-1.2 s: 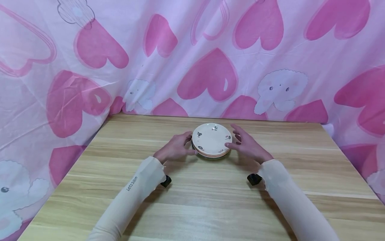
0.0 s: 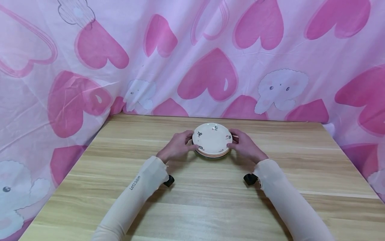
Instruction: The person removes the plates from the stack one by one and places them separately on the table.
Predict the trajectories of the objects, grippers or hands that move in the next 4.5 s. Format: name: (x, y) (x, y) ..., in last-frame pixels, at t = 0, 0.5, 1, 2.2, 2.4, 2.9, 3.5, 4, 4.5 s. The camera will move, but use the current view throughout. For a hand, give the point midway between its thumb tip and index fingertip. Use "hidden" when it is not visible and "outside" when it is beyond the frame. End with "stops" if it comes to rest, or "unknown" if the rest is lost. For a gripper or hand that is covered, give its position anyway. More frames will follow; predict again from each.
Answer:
cream plate with small printed motifs: (212, 138) (212, 138) (209, 139) (202, 137) (200, 137) (191, 137) (183, 135) (176, 137) (170, 138)
left hand: (198, 140) (198, 140) (198, 140) (191, 139) (189, 140) (180, 139) (171, 138) (165, 140) (159, 140)

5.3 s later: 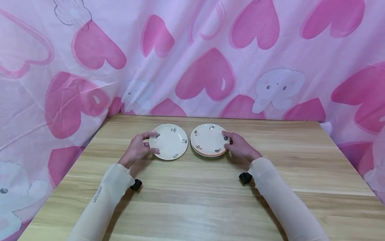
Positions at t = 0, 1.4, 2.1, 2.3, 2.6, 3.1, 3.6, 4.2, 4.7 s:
left hand: (157, 143) (157, 142) (157, 141) (156, 137) (161, 133) (180, 135) (189, 135) (193, 138) (194, 139)

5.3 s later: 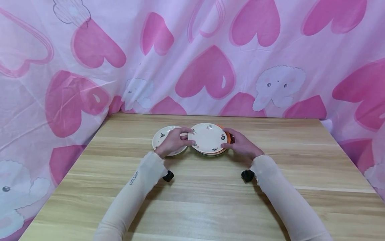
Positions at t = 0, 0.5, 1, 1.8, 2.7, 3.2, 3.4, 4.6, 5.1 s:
cream plate with panda motifs: (208, 138) (205, 138) (203, 137) (199, 139) (187, 145) (178, 152) (176, 154) (167, 174) (166, 177)
left hand: (195, 138) (194, 138) (192, 136) (187, 137) (174, 144) (165, 150) (163, 152) (155, 170) (153, 173)

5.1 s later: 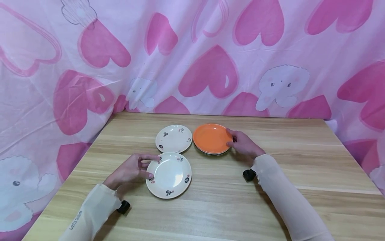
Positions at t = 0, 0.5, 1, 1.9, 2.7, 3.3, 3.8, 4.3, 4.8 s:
left hand: (157, 171) (155, 171) (154, 170) (153, 172) (153, 171) (153, 171) (153, 164) (166, 154) (176, 143)

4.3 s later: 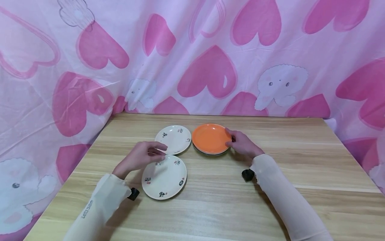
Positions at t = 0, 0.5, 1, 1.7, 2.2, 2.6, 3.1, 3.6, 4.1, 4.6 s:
left hand: (165, 154) (175, 143) (181, 139) (192, 137) (193, 138) (194, 139) (194, 139) (195, 143) (193, 141) (192, 140)

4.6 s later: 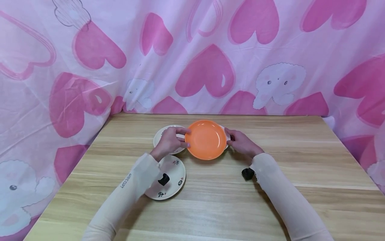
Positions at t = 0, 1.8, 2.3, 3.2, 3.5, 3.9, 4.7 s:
orange plate: (206, 140) (208, 155) (210, 164) (211, 175) (212, 178) stops
left hand: (191, 140) (192, 150) (195, 156) (198, 164) (198, 167) stops

